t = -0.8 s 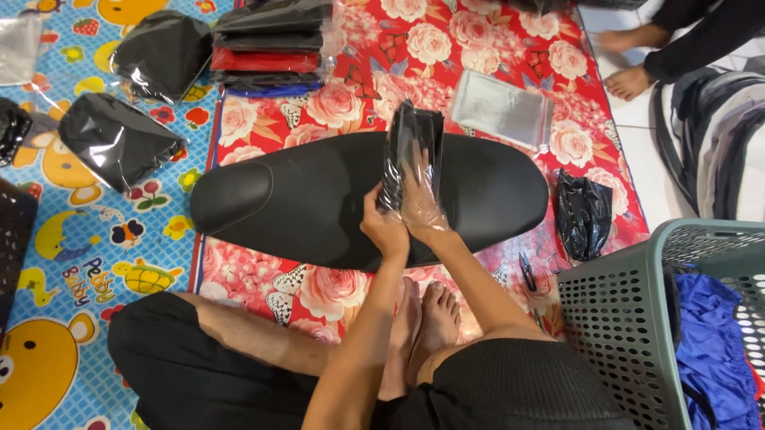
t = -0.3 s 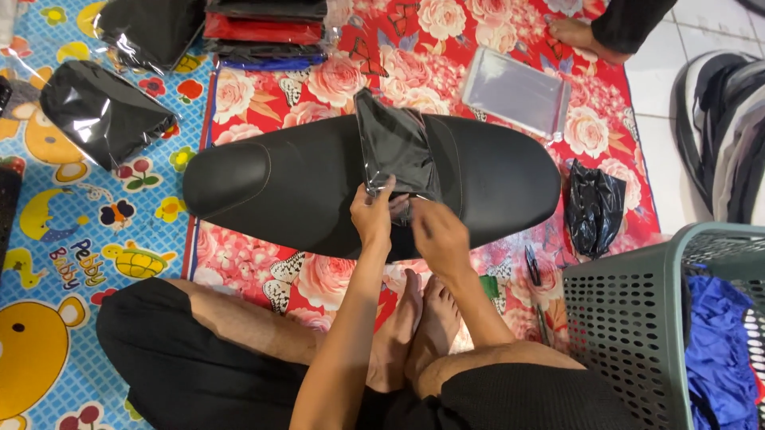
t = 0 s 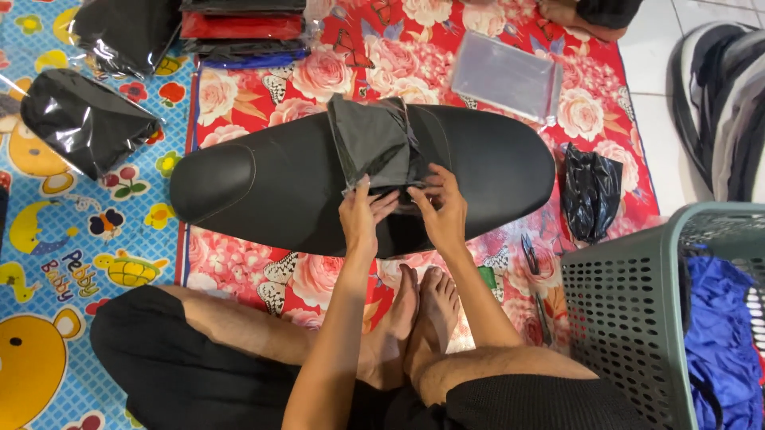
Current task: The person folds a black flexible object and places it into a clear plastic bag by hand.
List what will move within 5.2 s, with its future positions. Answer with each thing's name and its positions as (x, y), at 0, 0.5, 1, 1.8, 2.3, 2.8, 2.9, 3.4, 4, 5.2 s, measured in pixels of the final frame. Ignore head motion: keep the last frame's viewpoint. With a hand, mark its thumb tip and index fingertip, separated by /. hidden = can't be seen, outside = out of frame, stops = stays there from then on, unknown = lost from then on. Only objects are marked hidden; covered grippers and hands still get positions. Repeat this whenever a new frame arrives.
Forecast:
black folded cover in clear plastic bag: (377, 146) (383, 152) (387, 174) (401, 181) (401, 172) (407, 176) (416, 168) (457, 150) (442, 188) (447, 188)
left hand: (366, 177)/(370, 188) (360, 199)/(354, 209) (360, 199)/(347, 202) (366, 174)/(370, 196) (343, 155)/(335, 161) (338, 162)/(345, 167) (317, 158)/(338, 154) (243, 182)/(263, 184) (417, 176)/(415, 166) (461, 201)/(456, 158)
right hand: (415, 189)/(433, 167) (430, 190)/(435, 189) (442, 207)/(454, 197) (438, 209)/(451, 199) (425, 196)/(451, 172) (438, 195)/(454, 165) (453, 195)/(470, 165) (495, 166)/(503, 156) (483, 174)/(485, 183) (496, 161)/(493, 177)

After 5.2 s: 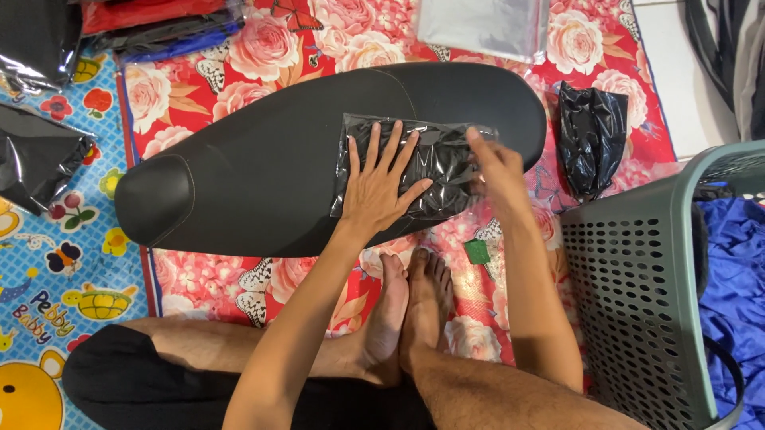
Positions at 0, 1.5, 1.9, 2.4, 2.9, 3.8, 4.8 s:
black folded cover in clear plastic bag: (414, 168) (406, 170) (393, 176) (402, 168) (395, 164) (316, 79) outside
left hand: (432, 180)/(419, 131) (425, 119)/(409, 121) (395, 122)/(387, 133) (341, 190)/(334, 184) (362, 207)/(357, 197) (82, 203)/(85, 204) (101, 246)/(100, 262)
right hand: (465, 130)/(467, 146) (459, 179)/(472, 175) (443, 173)/(453, 164) (457, 167)/(465, 162) (448, 167)/(456, 168) (376, 65)/(388, 62) outside

